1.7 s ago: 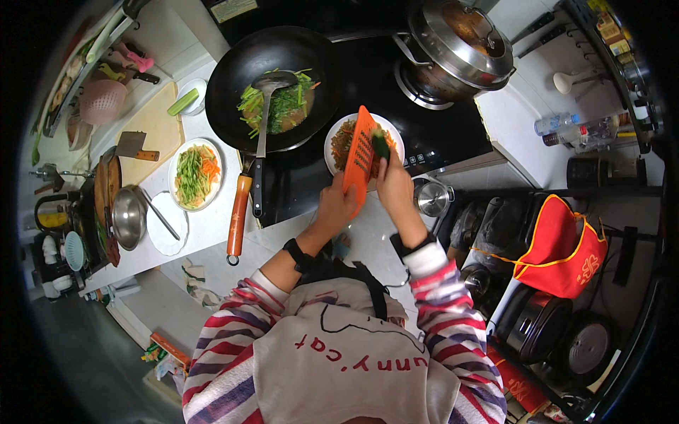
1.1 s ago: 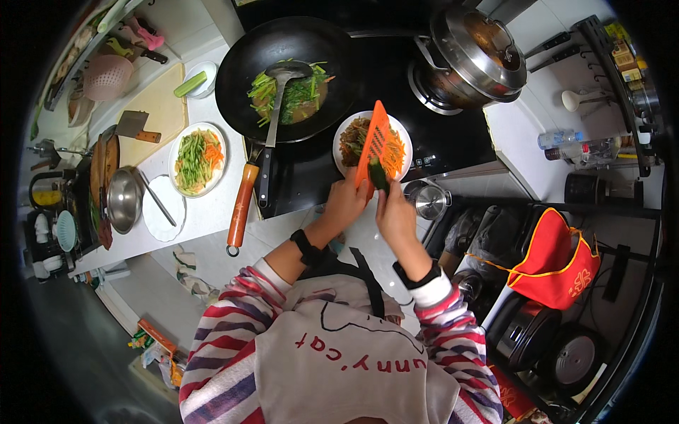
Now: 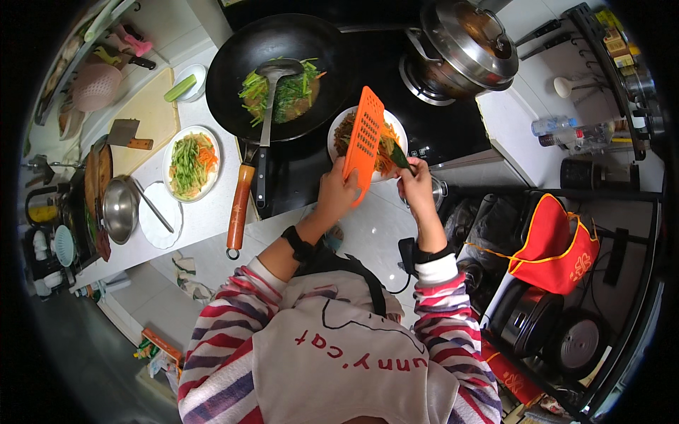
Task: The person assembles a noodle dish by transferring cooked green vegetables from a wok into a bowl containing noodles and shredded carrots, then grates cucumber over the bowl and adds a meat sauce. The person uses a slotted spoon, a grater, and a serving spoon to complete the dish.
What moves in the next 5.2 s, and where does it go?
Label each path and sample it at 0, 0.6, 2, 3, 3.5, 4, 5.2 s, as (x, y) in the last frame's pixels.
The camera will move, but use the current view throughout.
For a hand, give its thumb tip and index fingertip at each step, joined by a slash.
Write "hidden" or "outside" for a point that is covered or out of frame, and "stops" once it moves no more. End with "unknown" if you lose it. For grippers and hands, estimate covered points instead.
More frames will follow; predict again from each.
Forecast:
orange grater: (364, 142) (378, 144) (373, 140) (368, 135) (369, 145) (365, 138) (364, 140)
dark green cucumber end: (398, 156) (391, 134) (376, 165) (377, 170) (392, 135) (377, 166) (386, 151)
left hand: (356, 170)/(350, 162) (370, 181)/(364, 173) (366, 178)/(358, 166) (361, 170)/(354, 162) (361, 177)/(355, 168) (358, 174)/(353, 166) (358, 171)/(352, 166)
right hand: (400, 166)/(405, 161) (394, 150)/(401, 143) (378, 176)/(388, 172) (379, 183)/(387, 171) (395, 144)/(397, 134) (381, 179)/(387, 171) (398, 152)/(390, 149)

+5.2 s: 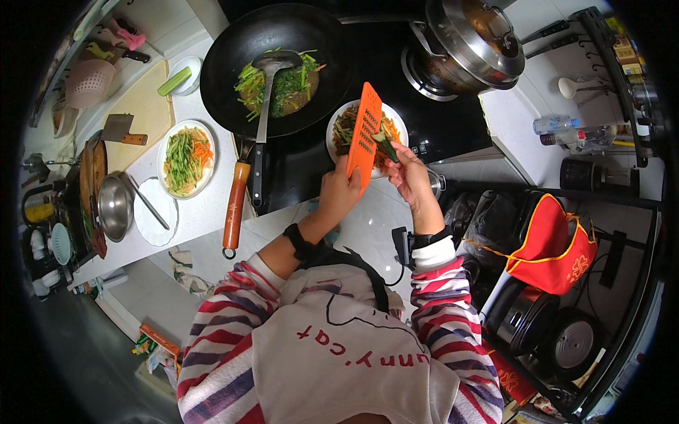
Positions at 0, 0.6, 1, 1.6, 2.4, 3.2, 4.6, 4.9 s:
orange grater: (364, 136) (366, 131) (367, 133) (366, 135) (249, 160) (82, 262) (108, 175) (89, 205)
dark green cucumber end: (386, 147) (376, 158) (386, 131) (403, 139) (375, 190) (129, 246) hidden hidden
left hand: (358, 168)/(351, 162) (362, 169)/(355, 160) (361, 172)/(353, 162) (355, 172)/(347, 160) (241, 216)/(239, 198) (95, 281)/(95, 276) (111, 194)/(113, 188) (90, 220)/(91, 215)
right hand: (398, 148)/(391, 146) (375, 172)/(385, 160) (389, 140)/(394, 130) (413, 144)/(405, 148) (393, 199)/(379, 199) (129, 248)/(135, 247) (230, 219)/(244, 202) (251, 207)/(262, 190)

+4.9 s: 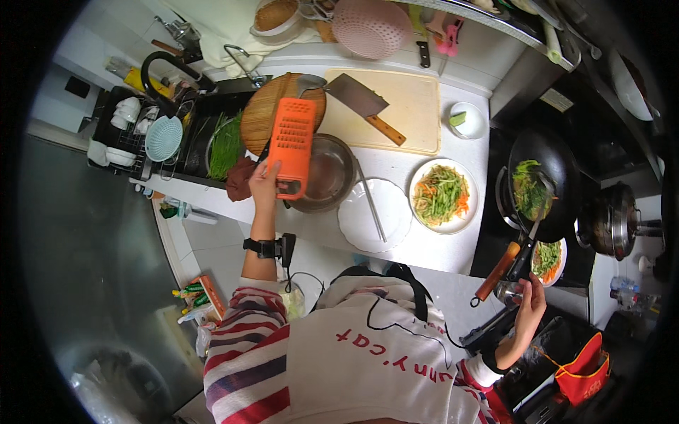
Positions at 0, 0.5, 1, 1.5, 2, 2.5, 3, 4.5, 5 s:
orange grater: (291, 146) (282, 106) (278, 101) (285, 103) stops
metal slotted spoon with black handle: (536, 225) (536, 225) (536, 225) (538, 221) (564, 266) (579, 230) (556, 231) (580, 235) (564, 198)
left hand: (277, 161)/(277, 156) (270, 114)/(271, 112) (270, 114)/(269, 114) (308, 140)/(308, 128) (487, 285)/(487, 265) (482, 281)/(480, 268) (483, 280)/(482, 271) (479, 278)/(481, 264) (479, 276)/(479, 267)
right hand: (529, 283)/(531, 273) (522, 287)/(525, 280) (504, 302)/(508, 297) (515, 251)/(536, 248) (552, 310)/(557, 303) (563, 262)/(563, 260) (554, 260)/(544, 260) (567, 265)/(568, 264) (557, 228)/(563, 220)

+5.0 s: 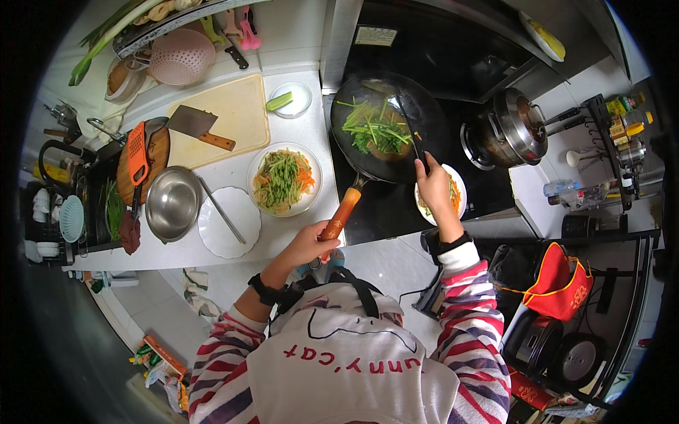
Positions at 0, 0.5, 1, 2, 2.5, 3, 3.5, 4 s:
metal slotted spoon with black handle: (408, 125) (426, 172) (432, 179) (408, 168) (414, 170) (422, 165) (418, 170) (426, 163)
left hand: (340, 243)/(340, 234) (338, 243)/(338, 233) (337, 244)/(337, 233) (338, 244)/(339, 232) (339, 246)/(338, 234) (336, 244)/(335, 230) (330, 240)/(328, 225) (329, 240)/(327, 224)
right hand: (419, 159)/(426, 150) (467, 213)/(468, 192) (447, 216)/(454, 205) (423, 192)/(412, 197) (437, 197)/(424, 206) (452, 197)/(447, 207) (453, 192)/(441, 204) (459, 186)/(440, 192)

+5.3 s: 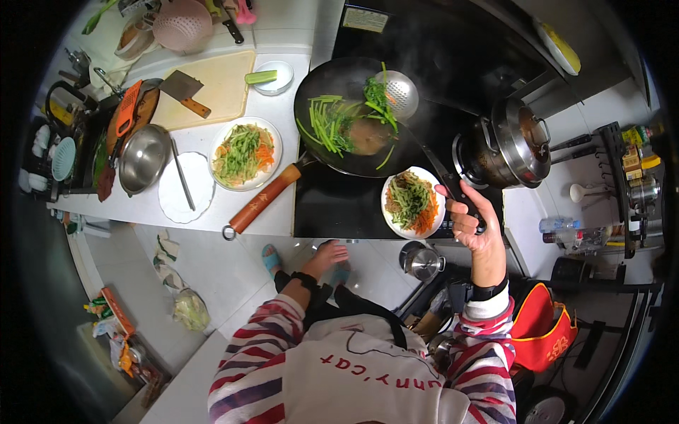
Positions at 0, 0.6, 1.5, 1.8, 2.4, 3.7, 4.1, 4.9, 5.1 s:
metal slotted spoon with black handle: (428, 152) (426, 150) (446, 140) (436, 148) (430, 143) (361, 115) (273, 129) (287, 180) (270, 165)
white bowl of pale noodles and vegetables: (245, 154) (245, 154) (245, 154) (245, 154) (249, 153) (238, 124) (240, 108) (235, 114) (236, 115)
left hand: (334, 238)/(341, 242) (358, 239)/(349, 235) (238, 235)/(243, 233) (230, 194)/(238, 192) (247, 190)/(253, 186) (212, 145)/(220, 139) (214, 136)/(223, 127) (209, 136)/(219, 134) (206, 137)/(216, 132)
right hand: (465, 183)/(438, 187) (466, 178)/(439, 184) (494, 192)/(458, 186) (483, 206)/(447, 198) (474, 206)/(439, 196) (398, 231)/(337, 202) (272, 203)/(266, 204) (288, 287)/(306, 267) (278, 254)/(292, 238)

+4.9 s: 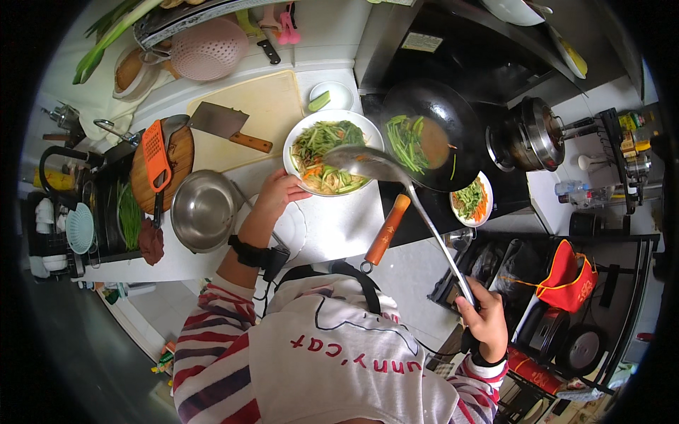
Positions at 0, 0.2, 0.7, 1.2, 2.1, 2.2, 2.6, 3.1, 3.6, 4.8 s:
metal slotted spoon with black handle: (424, 217) (400, 204) (470, 172) (443, 187) (465, 166) (470, 167) (489, 157) (448, 186) (444, 193) (451, 196)
white bowl of pale noodles and vegetables: (333, 154) (335, 155) (319, 169) (332, 182) (328, 177) (329, 178) (333, 182) (342, 179) (347, 178) (345, 173)
left hand: (298, 177)/(304, 171) (295, 178)/(300, 170) (284, 196)/(285, 184) (299, 209)/(299, 200) (297, 211)/(297, 201) (298, 211)/(297, 202) (301, 214)/(300, 204) (308, 205)/(307, 195) (313, 202)/(313, 192) (314, 198)/(314, 186)
right hand: (455, 296)/(460, 278) (433, 275)/(436, 259) (468, 221)/(468, 215) (460, 218)/(451, 223) (497, 190)/(480, 195) (499, 188)/(483, 193) (496, 184)/(501, 178) (454, 227)/(455, 224) (466, 233)/(460, 244) (464, 251)/(464, 244)

